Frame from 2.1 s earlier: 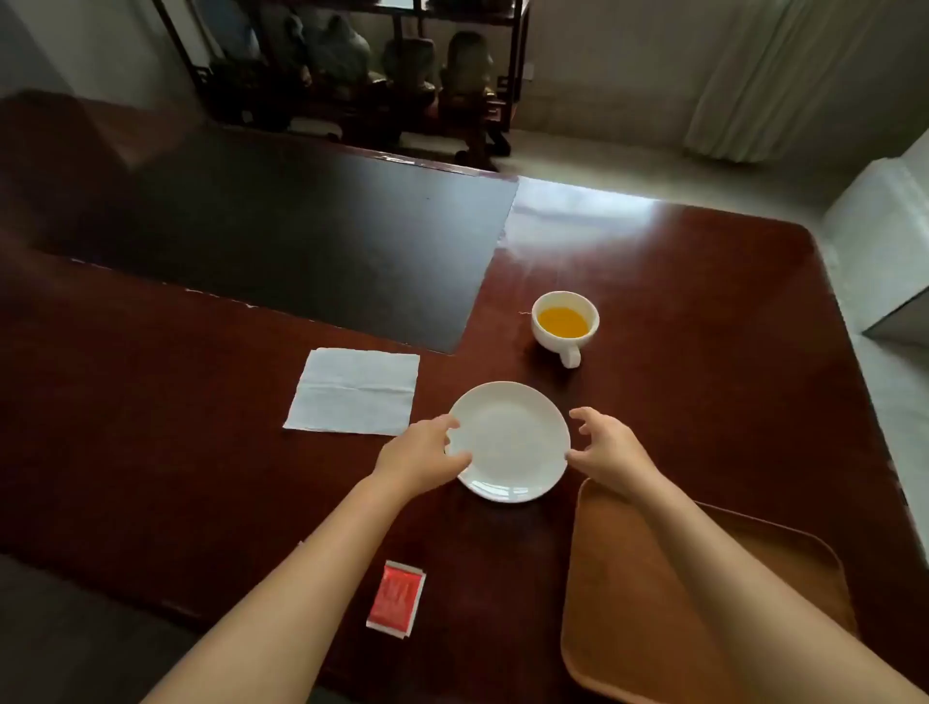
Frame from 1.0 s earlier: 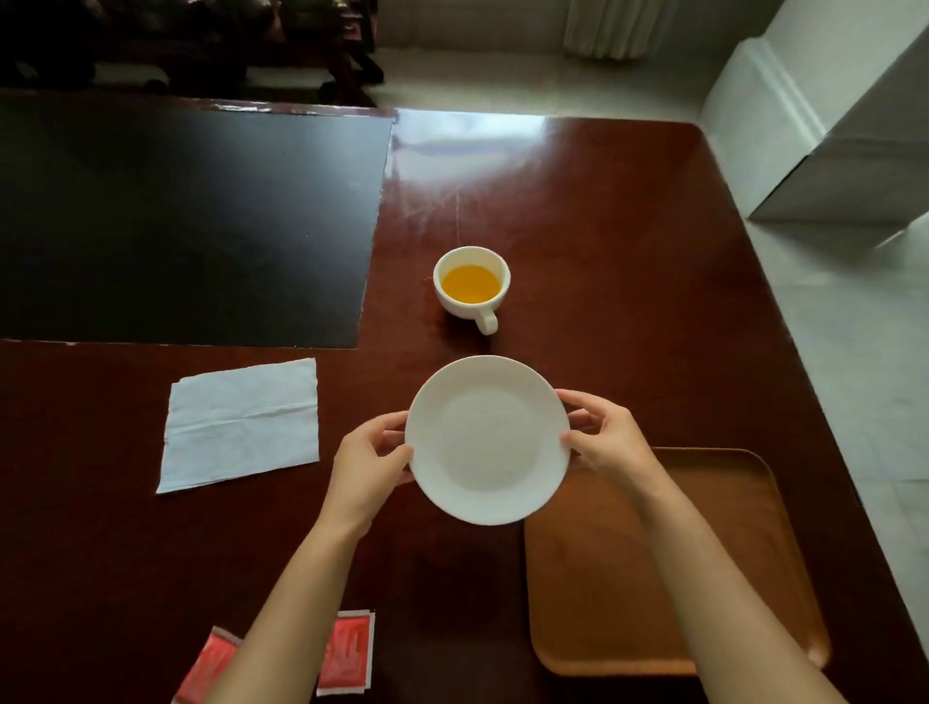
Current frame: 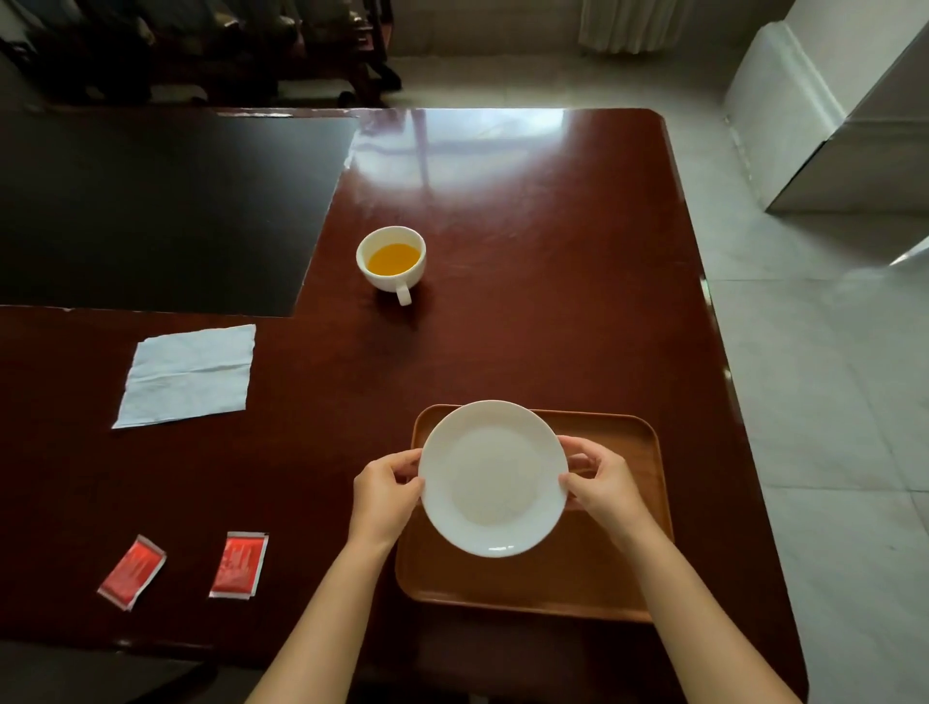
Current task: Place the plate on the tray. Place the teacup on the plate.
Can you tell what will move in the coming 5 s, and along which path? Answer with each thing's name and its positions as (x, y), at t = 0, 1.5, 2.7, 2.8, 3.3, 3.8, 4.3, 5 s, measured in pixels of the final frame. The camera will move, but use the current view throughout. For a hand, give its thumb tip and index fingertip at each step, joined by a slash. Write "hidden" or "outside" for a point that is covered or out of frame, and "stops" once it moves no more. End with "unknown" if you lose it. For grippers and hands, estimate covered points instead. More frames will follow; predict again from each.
white teacup of tea: (392, 260) (392, 260) (387, 277) (387, 278) (433, 345) (490, 456) (493, 474) (493, 478)
left hand: (430, 473)/(427, 446) (358, 282)/(353, 198) (368, 306)/(370, 243) (370, 307)/(369, 242) (418, 387)/(410, 312) (477, 505)/(462, 420) (484, 524)/(466, 437) (479, 525)/(462, 432)
right hand: (554, 475)/(548, 436) (415, 282)/(427, 215) (414, 299)/(407, 257) (415, 301)/(408, 258) (471, 366)/(457, 311) (533, 476)/(519, 413) (536, 490)/(521, 430) (549, 489)/(535, 455)

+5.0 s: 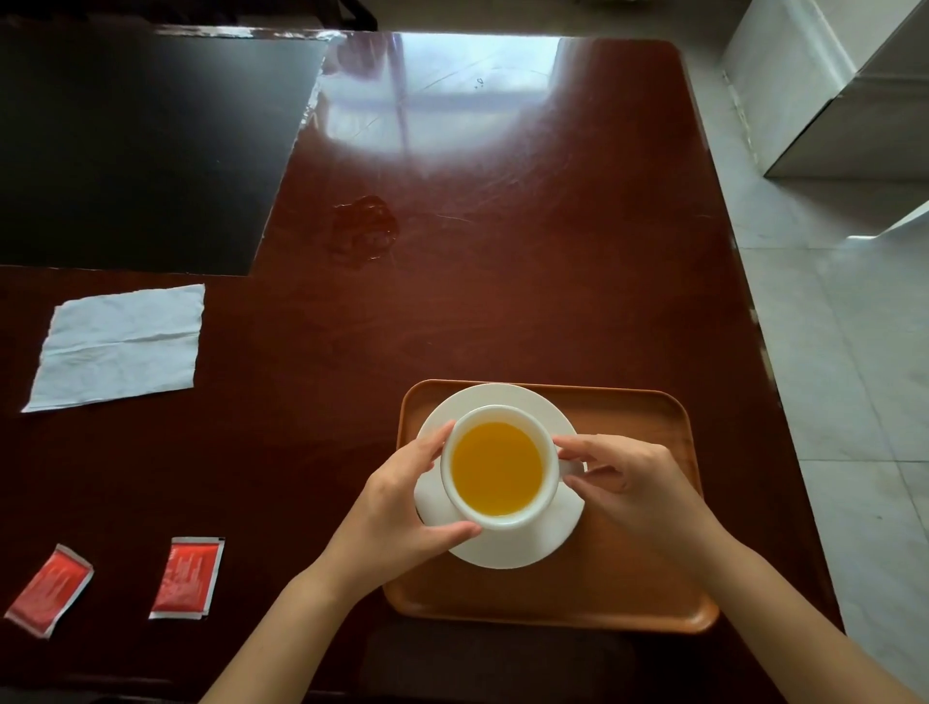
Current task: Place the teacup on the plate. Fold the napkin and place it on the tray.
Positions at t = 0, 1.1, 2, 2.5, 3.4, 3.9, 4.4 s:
white paper napkin: (119, 345) (119, 345) (119, 345) (119, 345) (108, 339) (138, 333) (160, 340)
left hand: (486, 528)/(463, 414) (235, 380)/(207, 351) (10, 370)/(15, 332) (60, 377)/(32, 351) (36, 352)/(30, 351) (110, 343)/(92, 294) (131, 385)/(149, 307)
right hand: (567, 480)/(551, 440) (291, 354)/(290, 317) (109, 360)/(118, 326) (141, 353)/(164, 320) (171, 364)/(173, 338) (170, 327)/(184, 286) (172, 359)/(185, 316)

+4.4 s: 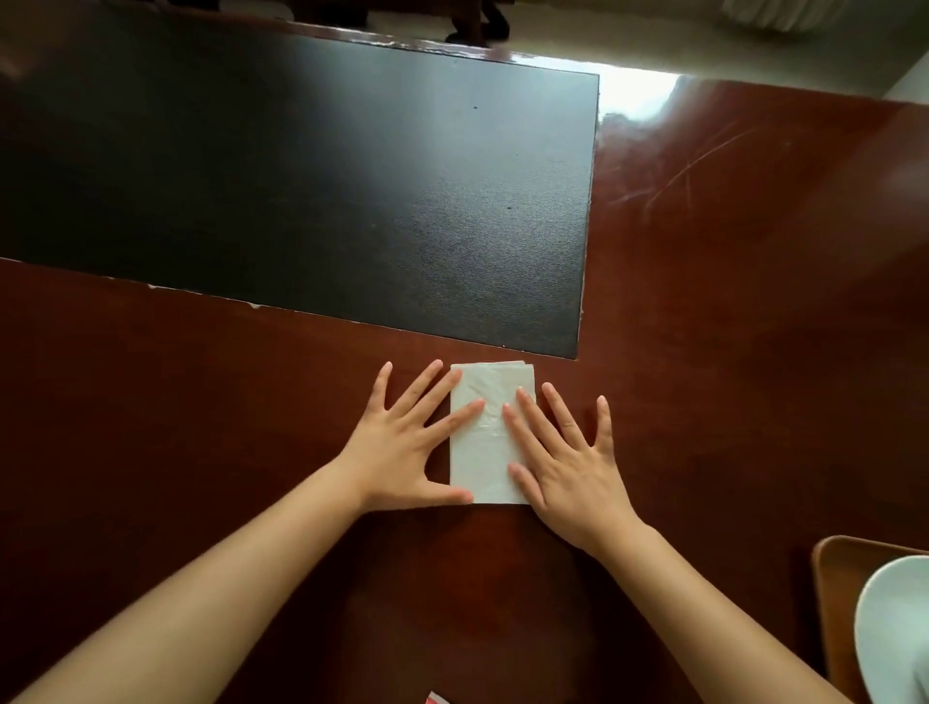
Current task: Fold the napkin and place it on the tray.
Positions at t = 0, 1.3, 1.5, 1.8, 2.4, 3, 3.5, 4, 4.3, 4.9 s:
white paper napkin: (492, 433) (496, 404) (491, 395) (489, 394) (486, 395) (489, 393) (534, 393) (845, 560) outside outside
left hand: (475, 490)/(482, 392) (450, 428)/(453, 418) (458, 421)/(447, 391) (488, 424)/(484, 370) (446, 405)/(431, 359) (458, 385)/(456, 389) (512, 378)/(516, 376) (767, 534)/(783, 544) outside outside
right hand: (513, 460)/(514, 404) (527, 449)/(526, 420) (524, 412)/(533, 378) (509, 411)/(507, 370) (524, 414)/(525, 366) (522, 413)/(525, 364) (573, 384)/(570, 367) (913, 575)/(924, 564) outside outside

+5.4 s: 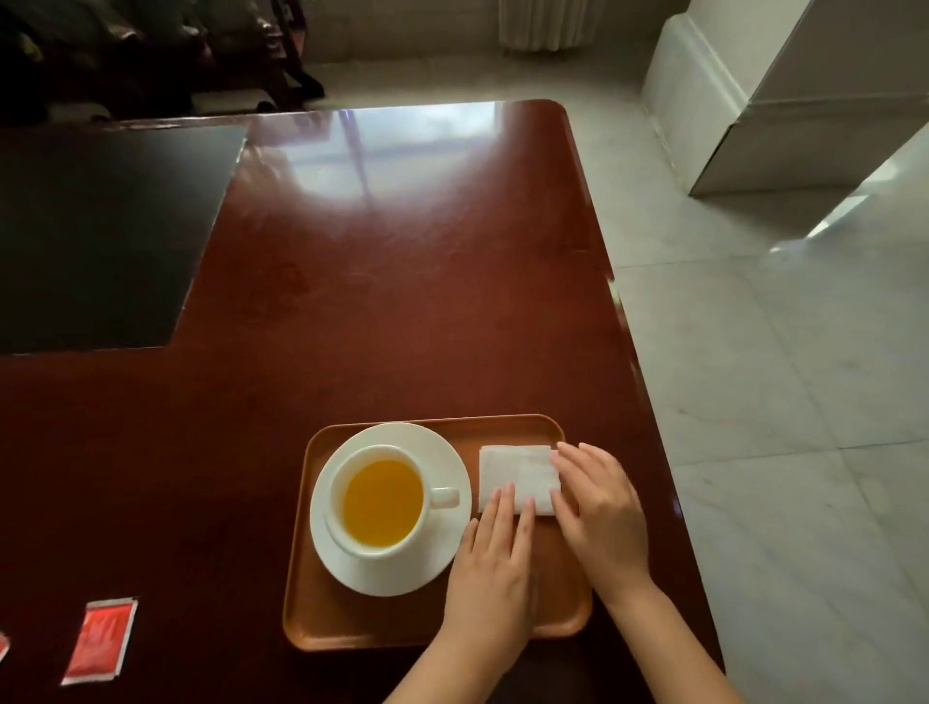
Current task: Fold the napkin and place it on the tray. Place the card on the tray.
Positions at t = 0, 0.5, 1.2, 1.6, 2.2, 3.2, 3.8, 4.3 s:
red and black packet: (100, 640) (100, 640) (100, 640) (100, 640) (100, 640) (66, 698) outside outside
red and black packet: (3, 646) (3, 646) (3, 646) (3, 646) (3, 646) outside outside hidden
left hand: (538, 613)/(531, 528) (541, 554)/(536, 485) (439, 523)/(421, 521) (165, 587)/(152, 565) outside outside outside outside
right hand: (552, 495)/(552, 457) (546, 508)/(541, 473) (462, 508)/(473, 503) (259, 581)/(252, 557) (56, 682)/(48, 647) outside/(61, 674) outside outside

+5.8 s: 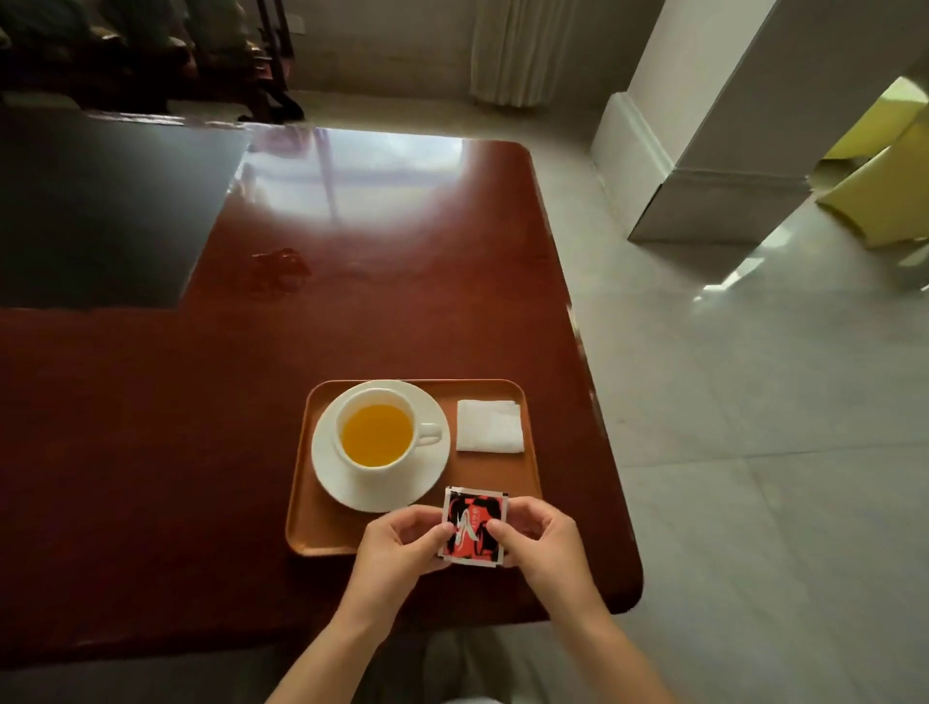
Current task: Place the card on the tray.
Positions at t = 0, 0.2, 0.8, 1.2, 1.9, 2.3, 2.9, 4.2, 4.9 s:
red and black packet: (475, 527) (512, 502) (521, 488) (516, 492) stops
left hand: (455, 523)/(461, 517) (466, 503)/(471, 497) (473, 487)/(470, 489) (479, 553)/(495, 510) (382, 503)/(384, 482) (303, 445)/(296, 438) (313, 457)/(316, 455) (287, 454)/(285, 447) (489, 562)/(482, 503)
right hand: (486, 522)/(486, 516) (510, 497)/(510, 492) (514, 486)/(527, 471) (512, 519)/(508, 487) (478, 468)/(479, 452) (441, 446)/(444, 425) (442, 447)/(437, 429) (447, 447)/(442, 415) (490, 454)/(478, 423)

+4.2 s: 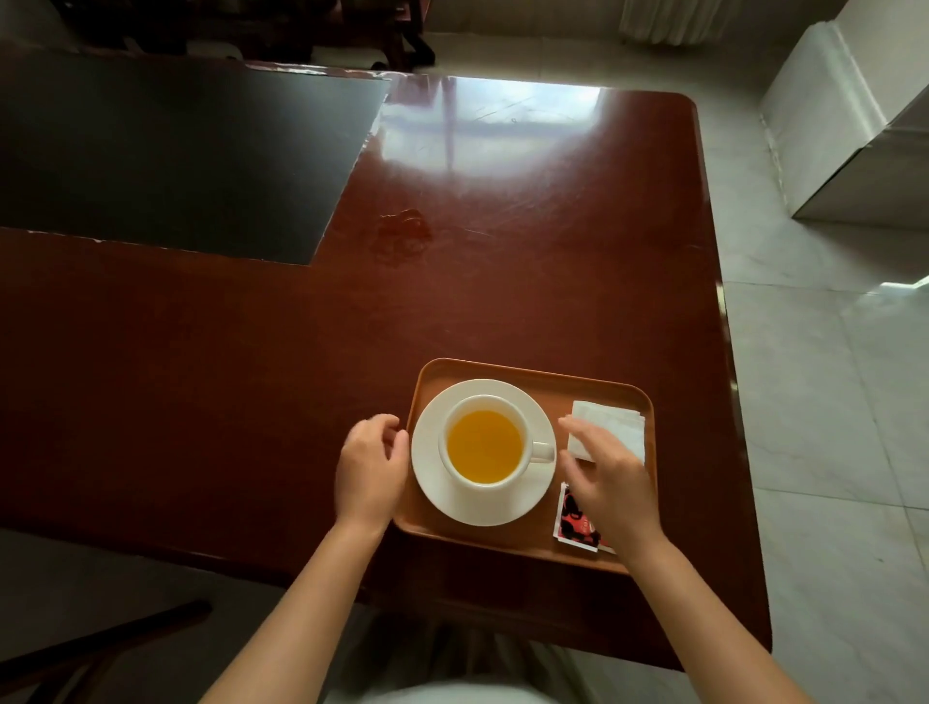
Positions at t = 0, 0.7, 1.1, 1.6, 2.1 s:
left hand: (398, 431)/(396, 422) (591, 590)/(589, 523) (600, 587)/(601, 519) (600, 577)/(601, 511) (599, 575)/(597, 507)
right hand: (559, 455)/(559, 419) (603, 468)/(594, 430) (625, 538)/(623, 495) (627, 541)/(622, 504) (628, 540)/(622, 506)

